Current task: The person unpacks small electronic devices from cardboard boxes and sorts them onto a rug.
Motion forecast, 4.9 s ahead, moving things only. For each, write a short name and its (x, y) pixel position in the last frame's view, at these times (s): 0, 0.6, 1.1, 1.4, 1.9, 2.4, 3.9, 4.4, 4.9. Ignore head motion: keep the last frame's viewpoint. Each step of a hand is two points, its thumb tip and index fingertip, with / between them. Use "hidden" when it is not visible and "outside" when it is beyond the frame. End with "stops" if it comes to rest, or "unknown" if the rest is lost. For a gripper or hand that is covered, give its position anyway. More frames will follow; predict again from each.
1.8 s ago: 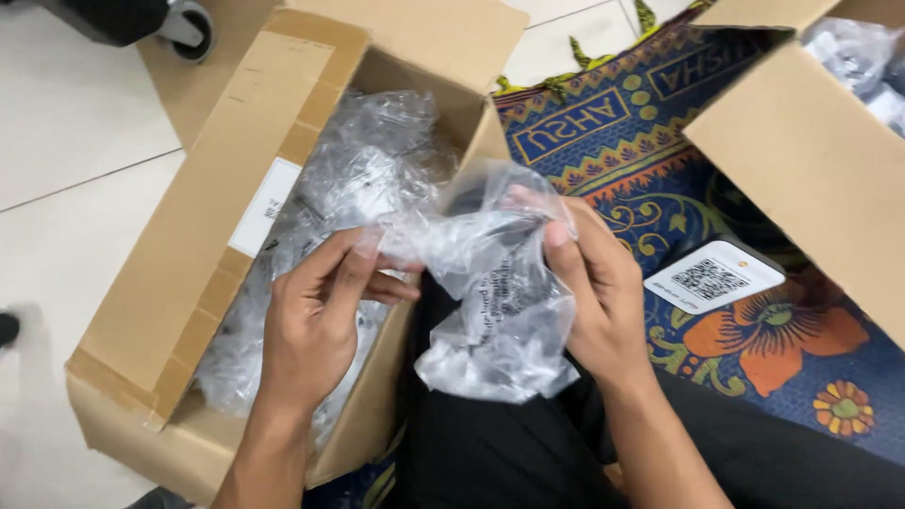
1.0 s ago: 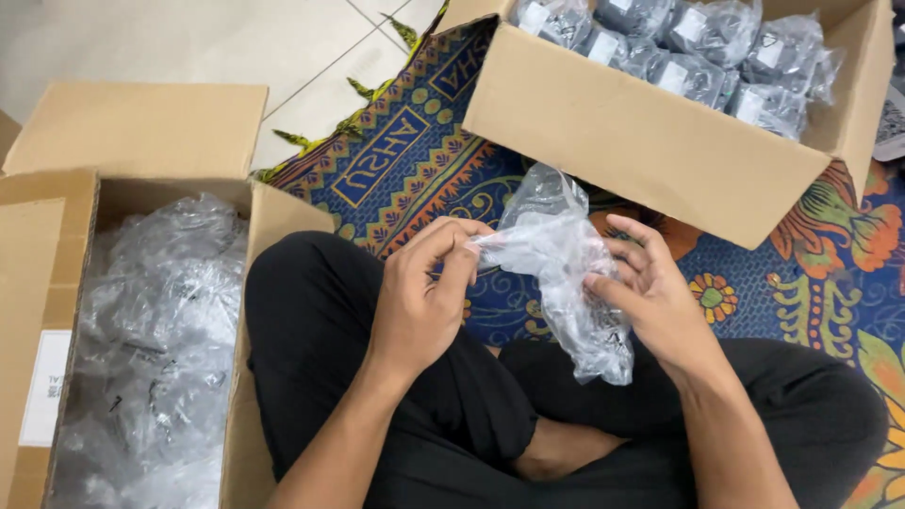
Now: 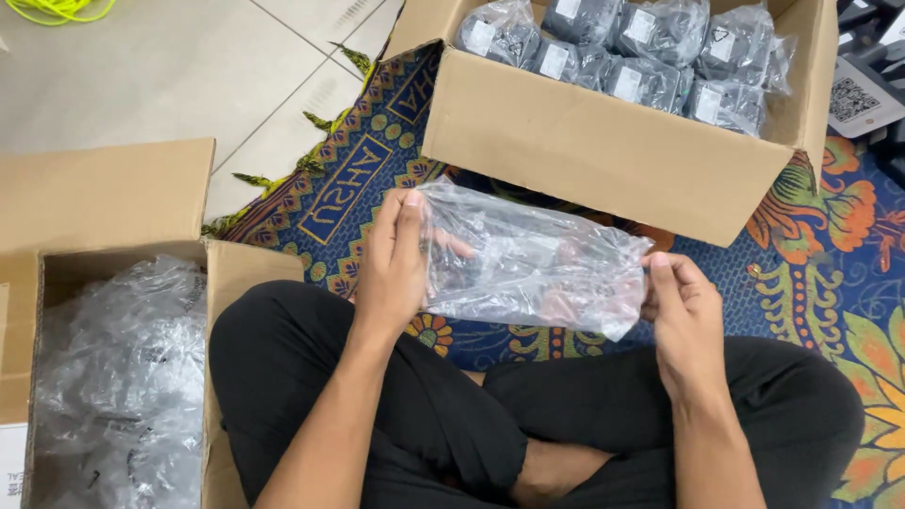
clear plastic bag: (526, 263) (534, 406) (545, 331) (544, 311) (547, 254) (545, 287) (539, 246) (540, 248) (533, 265)
black QR code device: (516, 263) (516, 263) (516, 263) (516, 263) (514, 257) (517, 253) (529, 252) (534, 259) (524, 277)
left hand: (412, 196)/(436, 210) (528, 283)/(558, 305) (496, 214)/(497, 232) (488, 216)/(486, 232) (482, 229)/(479, 238) (488, 207)/(483, 218) (506, 201)/(502, 175) (531, 243)/(526, 223) (519, 270)/(516, 245)
right hand: (652, 264)/(633, 270) (557, 335)/(551, 285) (565, 222)/(560, 236) (554, 228)/(554, 236) (548, 257)/(548, 256) (542, 229)/(542, 234) (604, 222)/(604, 225) (600, 227)/(596, 232) (579, 283)/(576, 270)

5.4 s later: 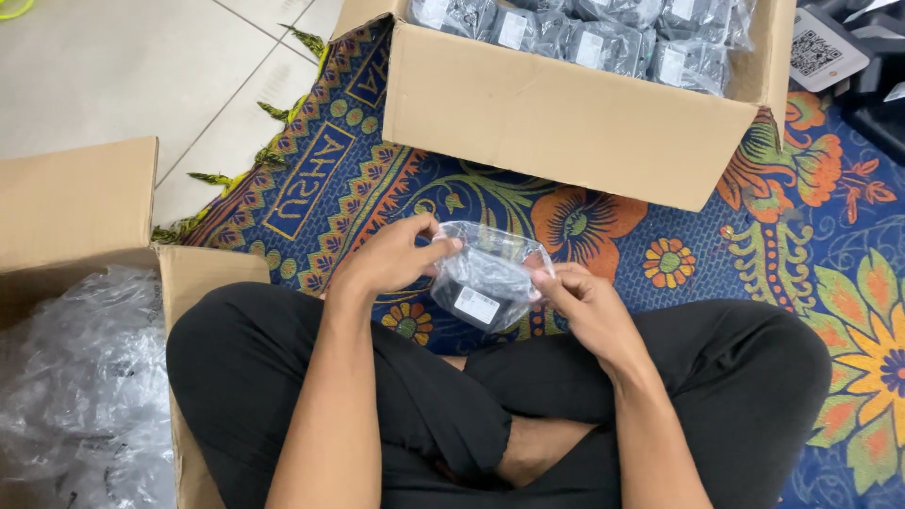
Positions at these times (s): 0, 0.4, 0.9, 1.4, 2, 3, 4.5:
clear plastic bag: (489, 271) (484, 273) (501, 252) (501, 264) (503, 261) (493, 286) (502, 287)
black QR code device: (482, 287) (482, 287) (489, 270) (488, 273) (492, 275) (493, 301) (501, 293)
left hand: (459, 240)/(445, 252) (464, 224)/(457, 231) (468, 219)/(468, 183) (463, 245)/(462, 235) (473, 226)/(463, 223) (465, 238)/(464, 227) (466, 243)/(463, 245)
right hand: (543, 280)/(533, 293) (544, 273)/(530, 281) (563, 260)/(578, 253) (576, 275)/(593, 261) (579, 267)/(604, 249) (553, 270)/(568, 261) (521, 282)/(519, 272)

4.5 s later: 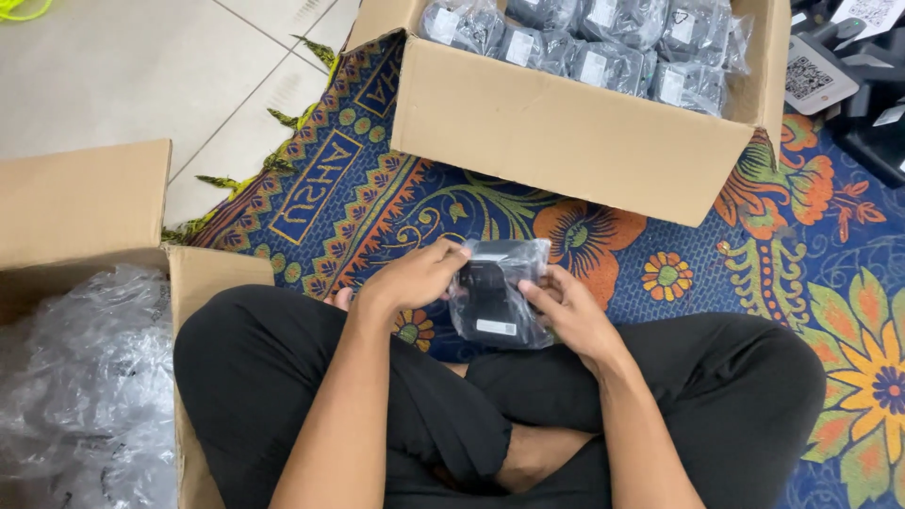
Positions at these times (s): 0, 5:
clear plastic bag: (501, 291) outside
black QR code device: (499, 297) outside
right hand: (519, 287)/(517, 276) outside

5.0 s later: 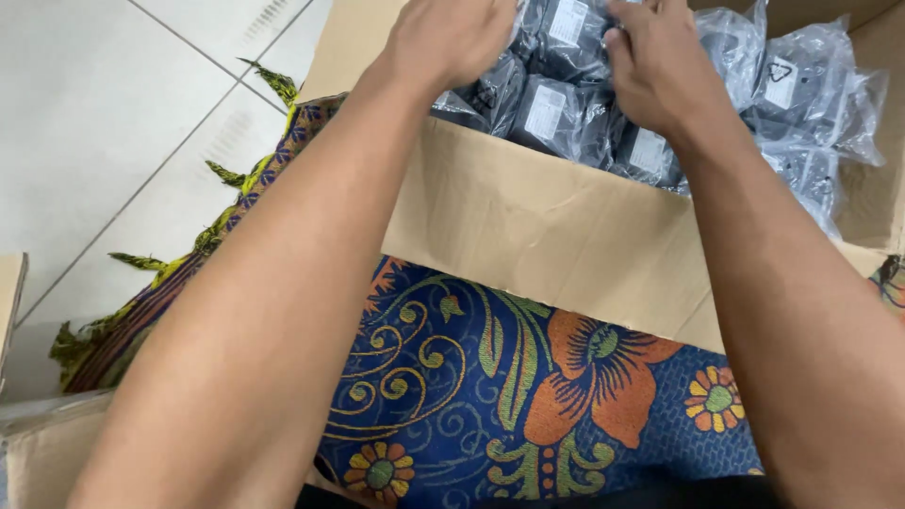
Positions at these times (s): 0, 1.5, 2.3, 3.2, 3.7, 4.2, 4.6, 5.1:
black QR code device: hidden outside outside outside outside outside (903, 480) (882, 503)
right hand: (619, 35)/(614, 8) outside outside outside outside outside outside outside

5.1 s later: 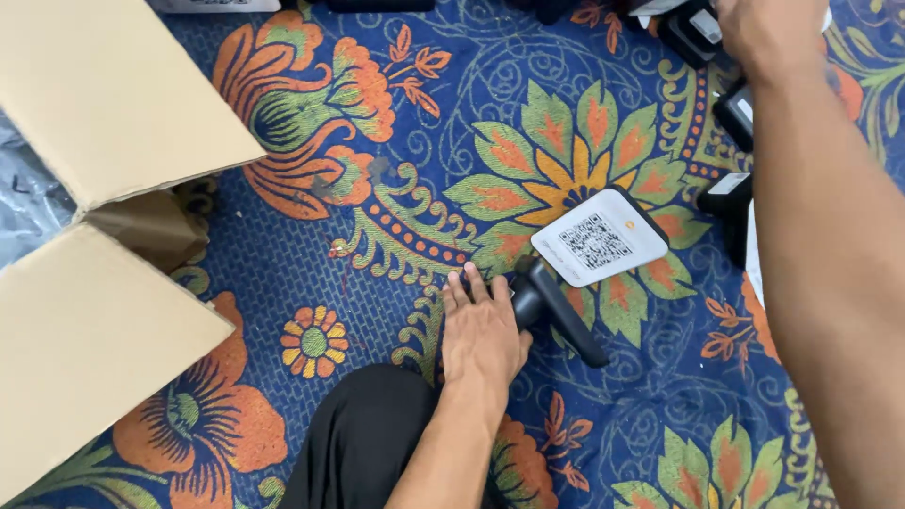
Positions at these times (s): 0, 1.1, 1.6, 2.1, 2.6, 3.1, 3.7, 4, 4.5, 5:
black QR code device: (544, 304) (565, 346) outside outside outside outside outside outside stops
black QR code device: hidden (625, 257) (640, 321) stops
left hand: (524, 335)/(492, 279) (543, 378)/(505, 344) outside outside outside outside outside outside unknown
right hand: outside/(743, 3) (655, 332)/(673, 300) (681, 471)/(704, 426) outside outside outside outside outside unknown

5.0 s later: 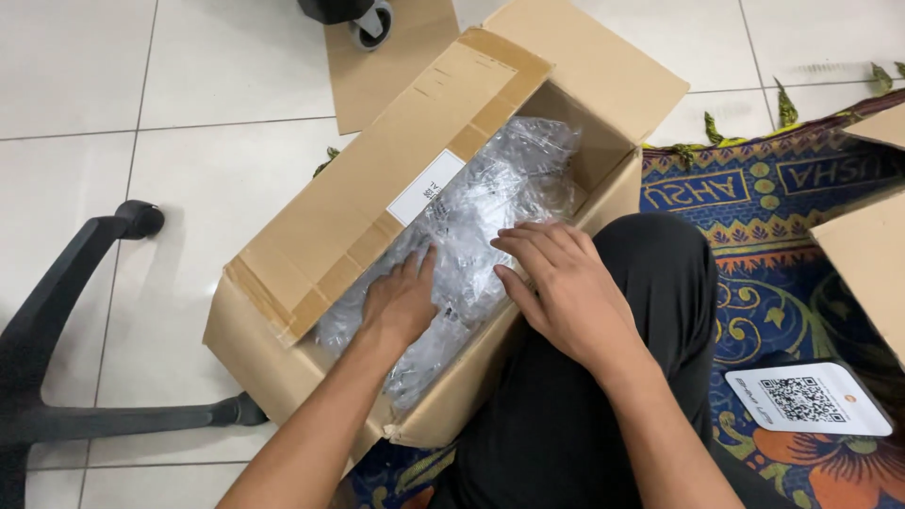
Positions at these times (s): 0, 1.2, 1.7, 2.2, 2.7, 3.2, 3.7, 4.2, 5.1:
black QR code device: (806, 399) (806, 399) (806, 399) (806, 399) (806, 399) (806, 399) (806, 399) (808, 381) (875, 387)
clear plastic bag: (445, 297) (720, 324) (766, 355) (865, 392) outside outside outside (849, 324) outside
left hand: (432, 306)/(430, 247) (665, 320)/(681, 320) outside/(828, 380) outside outside outside (886, 342)/(861, 323) (790, 334)/(777, 331) (886, 340)/(860, 338)
right hand: (498, 275)/(499, 242) (837, 329)/(884, 310) (873, 445)/(868, 417) outside outside outside outside (835, 421)/(832, 414) (859, 401)/(863, 384)

